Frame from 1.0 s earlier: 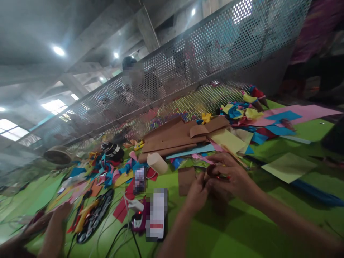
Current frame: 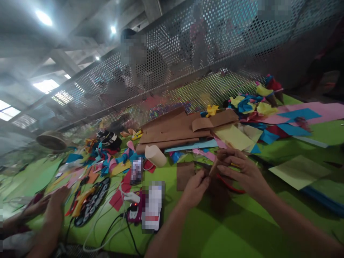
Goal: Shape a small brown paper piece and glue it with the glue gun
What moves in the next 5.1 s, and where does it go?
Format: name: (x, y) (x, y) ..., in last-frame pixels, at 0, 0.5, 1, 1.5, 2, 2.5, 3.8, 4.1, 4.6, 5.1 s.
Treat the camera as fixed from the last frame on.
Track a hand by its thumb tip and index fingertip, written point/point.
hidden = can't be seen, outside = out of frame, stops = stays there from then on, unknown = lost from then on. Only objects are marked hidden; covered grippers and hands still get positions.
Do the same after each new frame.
left hand: (211, 177)/(211, 183) (212, 179)/(212, 183) (209, 177)/(211, 179) (209, 181)/(211, 182) (210, 176)/(216, 179) (212, 178)/(213, 183) (217, 183)/(214, 177) (219, 184)/(213, 178) (218, 188)/(212, 178) (204, 170)/(203, 165)
right hand: (218, 165)/(221, 171) (221, 161)/(225, 166) (218, 163)/(221, 169) (215, 168)/(219, 172) (216, 168)/(218, 171) (216, 168)/(218, 171) (214, 177)/(214, 182) (213, 179)/(213, 184) (216, 169)/(220, 172) (213, 171)/(217, 172)

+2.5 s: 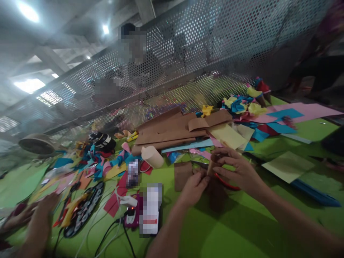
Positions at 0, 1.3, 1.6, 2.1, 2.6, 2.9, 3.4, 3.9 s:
small rolled brown paper piece: (210, 168) (207, 171) (208, 171) (210, 171) (206, 166) (202, 170) stops
left hand: (210, 177)/(211, 182) (215, 182)/(212, 176) (217, 183)/(211, 177) (216, 186)/(210, 177) (202, 169)/(201, 164) (199, 171)/(203, 165) (199, 167)/(202, 170) (198, 167)/(197, 164)
right hand: (214, 166)/(215, 170) (211, 176)/(212, 180) (211, 177)/(212, 183) (214, 167)/(217, 171) (211, 169)/(214, 171) (208, 176)/(209, 177) (208, 173)/(212, 171) (213, 167)/(213, 165)

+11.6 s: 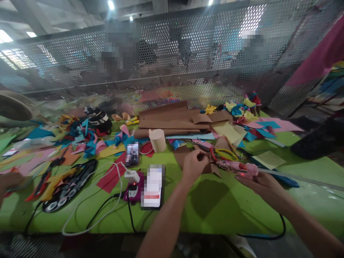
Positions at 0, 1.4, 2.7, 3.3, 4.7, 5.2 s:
pink glue gun: (241, 169) hidden (246, 171) (246, 172) (316, 161) (320, 165)
left hand: (205, 158)/(209, 158) (205, 156)/(208, 155) (204, 154)/(206, 154) (202, 153)/(204, 152) (206, 151)/(204, 150) (207, 153)/(206, 152)

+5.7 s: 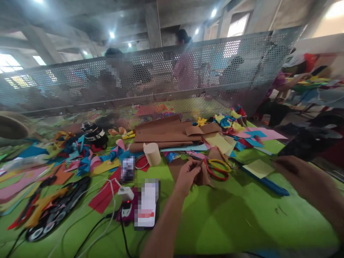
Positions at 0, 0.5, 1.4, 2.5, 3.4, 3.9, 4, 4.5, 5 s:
small rolled brown paper piece: (197, 166) (201, 166) (205, 165) (205, 165) (207, 165) (206, 165) (206, 165) (207, 166) (210, 166)
right hand: (270, 162)/(271, 165) (208, 173)/(205, 171) (211, 170)/(210, 166) (212, 171)/(214, 176) (218, 166)/(213, 168) (216, 169)/(213, 171) (217, 170)/(214, 171) (214, 172)/(210, 172) (216, 170)/(215, 172)

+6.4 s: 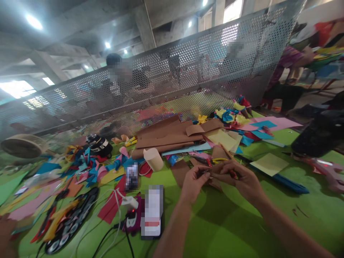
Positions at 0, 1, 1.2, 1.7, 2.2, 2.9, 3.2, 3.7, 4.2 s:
small rolled brown paper piece: (216, 170) (209, 165) (208, 164) (206, 167) (208, 168) (206, 168) stops
left hand: (213, 173)/(208, 169) (206, 171)/(200, 162) (204, 168)/(201, 163) (199, 168)/(200, 164) (200, 173)/(204, 164) (197, 170)/(199, 164) stops
right hand: (217, 174)/(223, 176) (214, 170)/(222, 166) (215, 169)/(224, 165) (208, 173)/(208, 166) (209, 172)/(207, 165) (207, 169)/(207, 163) (203, 167)/(203, 161) stops

